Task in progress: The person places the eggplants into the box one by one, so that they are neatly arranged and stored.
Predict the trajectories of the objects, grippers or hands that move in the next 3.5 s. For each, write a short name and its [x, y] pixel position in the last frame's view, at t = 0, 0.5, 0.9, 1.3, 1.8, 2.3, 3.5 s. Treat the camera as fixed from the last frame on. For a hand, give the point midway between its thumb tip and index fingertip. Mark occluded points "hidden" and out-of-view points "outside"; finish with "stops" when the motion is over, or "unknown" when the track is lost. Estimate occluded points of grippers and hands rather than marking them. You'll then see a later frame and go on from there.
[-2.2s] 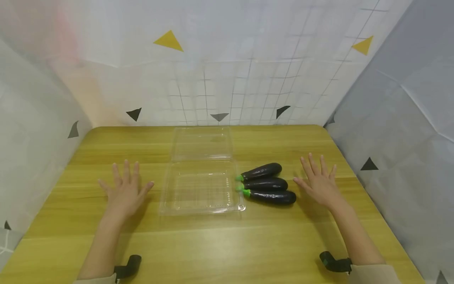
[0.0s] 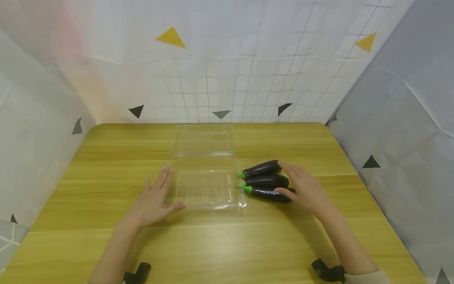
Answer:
dark purple eggplant with green stem: [272, 194] [272, 193] [272, 194] [274, 195] [282, 186] [275, 173] [243, 162]
right hand: [281, 178] [279, 194] [281, 197] [285, 198] [295, 191] [286, 178] [255, 165]

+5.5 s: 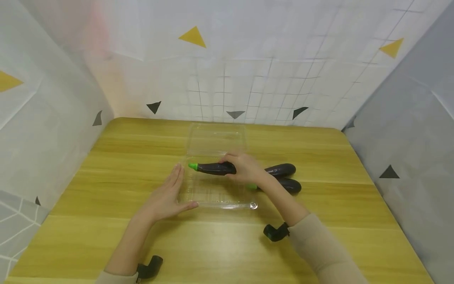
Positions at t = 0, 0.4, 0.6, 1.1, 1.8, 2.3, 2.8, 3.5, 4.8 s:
right hand: [227, 170] [227, 174] [227, 175] [229, 174] [237, 176] [252, 175] [270, 174] [287, 177] [288, 188]

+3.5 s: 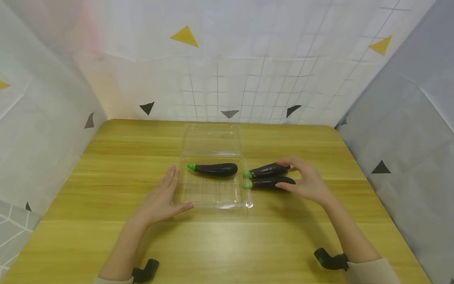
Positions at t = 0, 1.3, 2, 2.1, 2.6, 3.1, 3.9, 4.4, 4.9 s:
dark purple eggplant with green stem: [272, 183] [272, 183] [275, 186] [278, 185] [283, 182] [286, 176] [273, 170] [258, 167] [244, 165]
right hand: [281, 175] [283, 186] [287, 188] [289, 188] [297, 185] [300, 181] [286, 173] [272, 170] [258, 169]

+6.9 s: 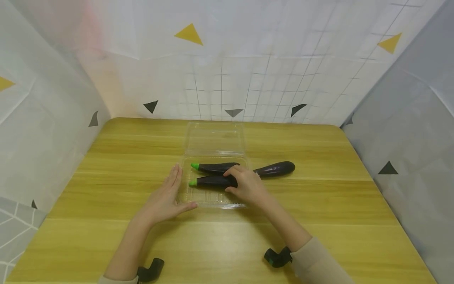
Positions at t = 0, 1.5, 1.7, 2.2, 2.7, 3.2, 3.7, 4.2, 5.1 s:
right hand: [229, 184] [246, 175] [250, 175] [262, 172] [272, 169] [281, 167] [284, 166] [285, 163] [283, 171]

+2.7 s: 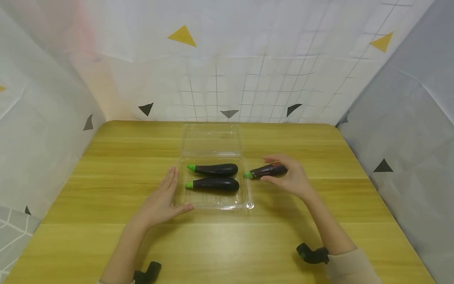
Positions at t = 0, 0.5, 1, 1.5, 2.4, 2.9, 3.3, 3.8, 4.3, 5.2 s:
dark purple eggplant with green stem: [269, 170] [269, 170] [269, 170] [269, 170] [269, 171] [270, 172] [272, 171] [271, 168] [275, 162] [254, 164]
right hand: [268, 170] [276, 167] [280, 165] [281, 163] [279, 170] [281, 173] [283, 173] [282, 171] [287, 166] [267, 167]

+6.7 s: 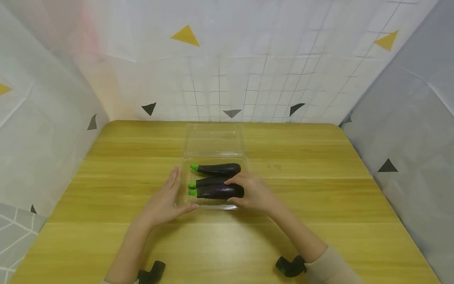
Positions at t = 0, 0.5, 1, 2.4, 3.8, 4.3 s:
right hand: [231, 193] [230, 195] [230, 194] [248, 174] [258, 162] [257, 160]

